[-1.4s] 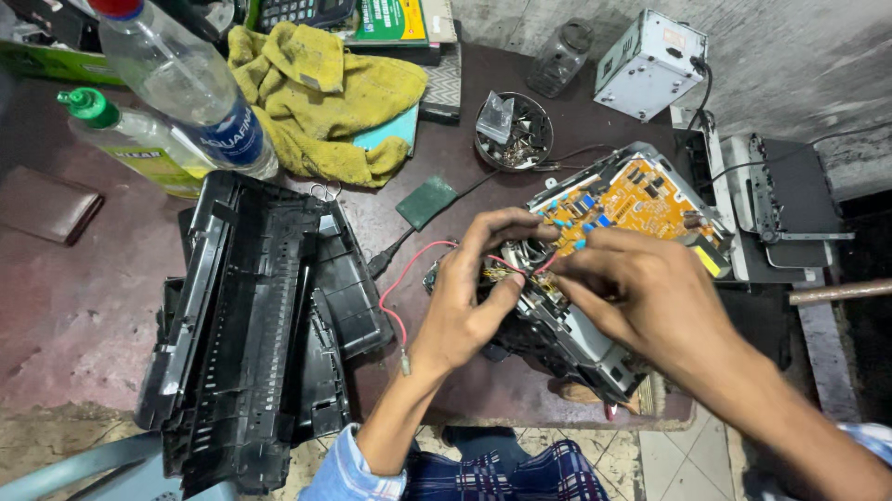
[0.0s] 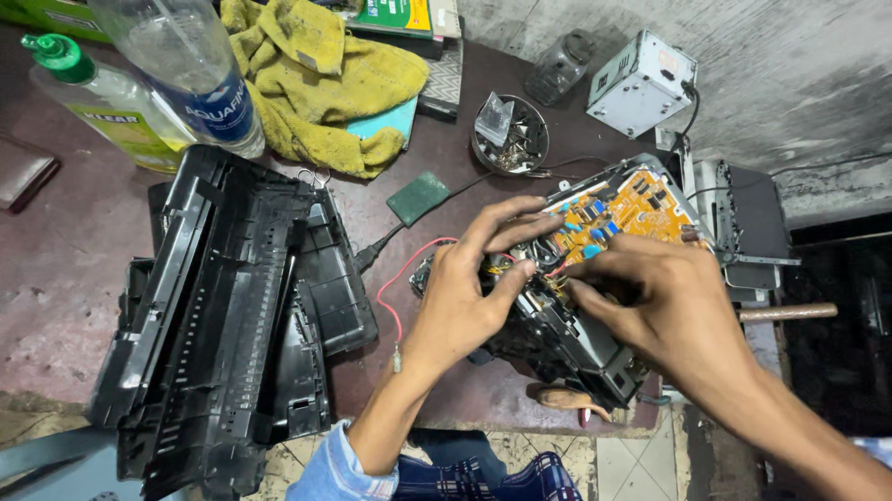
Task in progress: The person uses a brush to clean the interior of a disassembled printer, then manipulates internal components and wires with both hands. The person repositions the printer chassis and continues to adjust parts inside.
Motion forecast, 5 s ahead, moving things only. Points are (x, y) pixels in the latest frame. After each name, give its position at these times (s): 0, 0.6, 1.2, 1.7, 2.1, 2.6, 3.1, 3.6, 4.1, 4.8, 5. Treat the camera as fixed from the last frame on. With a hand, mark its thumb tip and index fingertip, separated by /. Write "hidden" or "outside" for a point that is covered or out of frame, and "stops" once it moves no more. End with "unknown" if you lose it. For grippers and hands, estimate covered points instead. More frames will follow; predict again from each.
printer chassis with orange circuit board: (585, 285) (547, 284) (533, 261) (596, 267) (648, 260) (673, 297) (702, 333) (611, 312) (601, 308) (603, 299) (603, 299)
red wire with metal terminal: (407, 267) (404, 274) (407, 273) (405, 275) (457, 295) (519, 319) (576, 341) hidden hidden (637, 379) (633, 371)
left hand: (531, 268)/(536, 202) (538, 274)/(539, 203) (530, 270)/(539, 196) (523, 262)/(538, 212) (502, 242)/(509, 200) (512, 243)/(520, 235) (668, 366)/(654, 332) (665, 382)/(649, 355) (655, 369)/(644, 337) outside (613, 418)/(640, 385)
right hand: (578, 296)/(581, 276) (572, 305)/(581, 283) (606, 324)/(595, 290) (583, 335)/(587, 280) (547, 339)/(558, 283) (565, 371)/(618, 306) (631, 441)/(670, 383) (593, 396)/(615, 351) (599, 376)/(618, 337) (633, 391)/(633, 374) (637, 383)/(635, 368)

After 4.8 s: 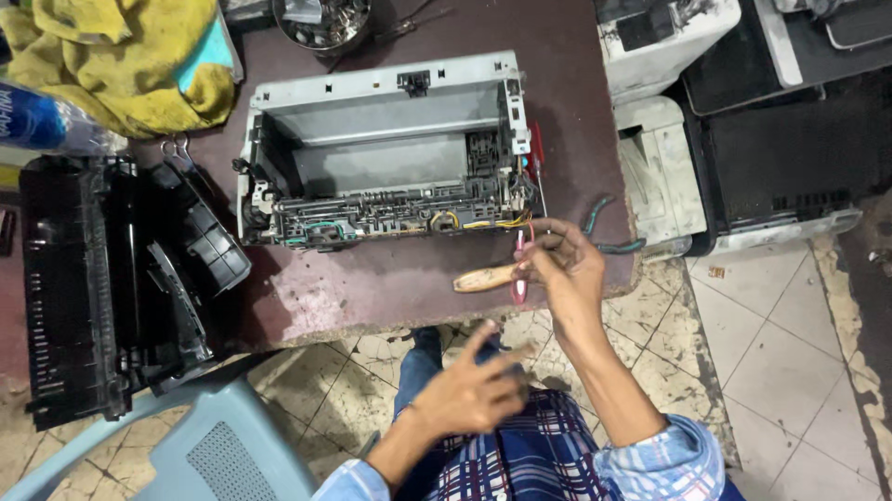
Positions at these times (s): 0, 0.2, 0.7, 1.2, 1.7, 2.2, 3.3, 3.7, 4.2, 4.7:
red wire with metal terminal: (531, 231) (526, 223) (518, 221) (513, 239) (504, 230) (485, 229) (479, 232) (483, 252) (477, 248) (465, 250)
left hand: (510, 390)/(516, 386) (486, 283)/(490, 239) (509, 221)/(488, 159) (505, 233)/(489, 164) (474, 238)/(496, 161) (466, 237)/(499, 160) (440, 231)/(472, 172) (452, 237)/(476, 176) (445, 238)/(473, 175) (442, 238)/(473, 175)
right hand: (526, 246)/(529, 225) (531, 235)/(529, 219) (526, 232)/(526, 214) (513, 254)/(518, 239) (501, 245)/(509, 228) (490, 234)/(492, 226) (481, 248)/(482, 232) (492, 234)/(484, 247) (488, 236)/(495, 240) (466, 254)/(471, 236)

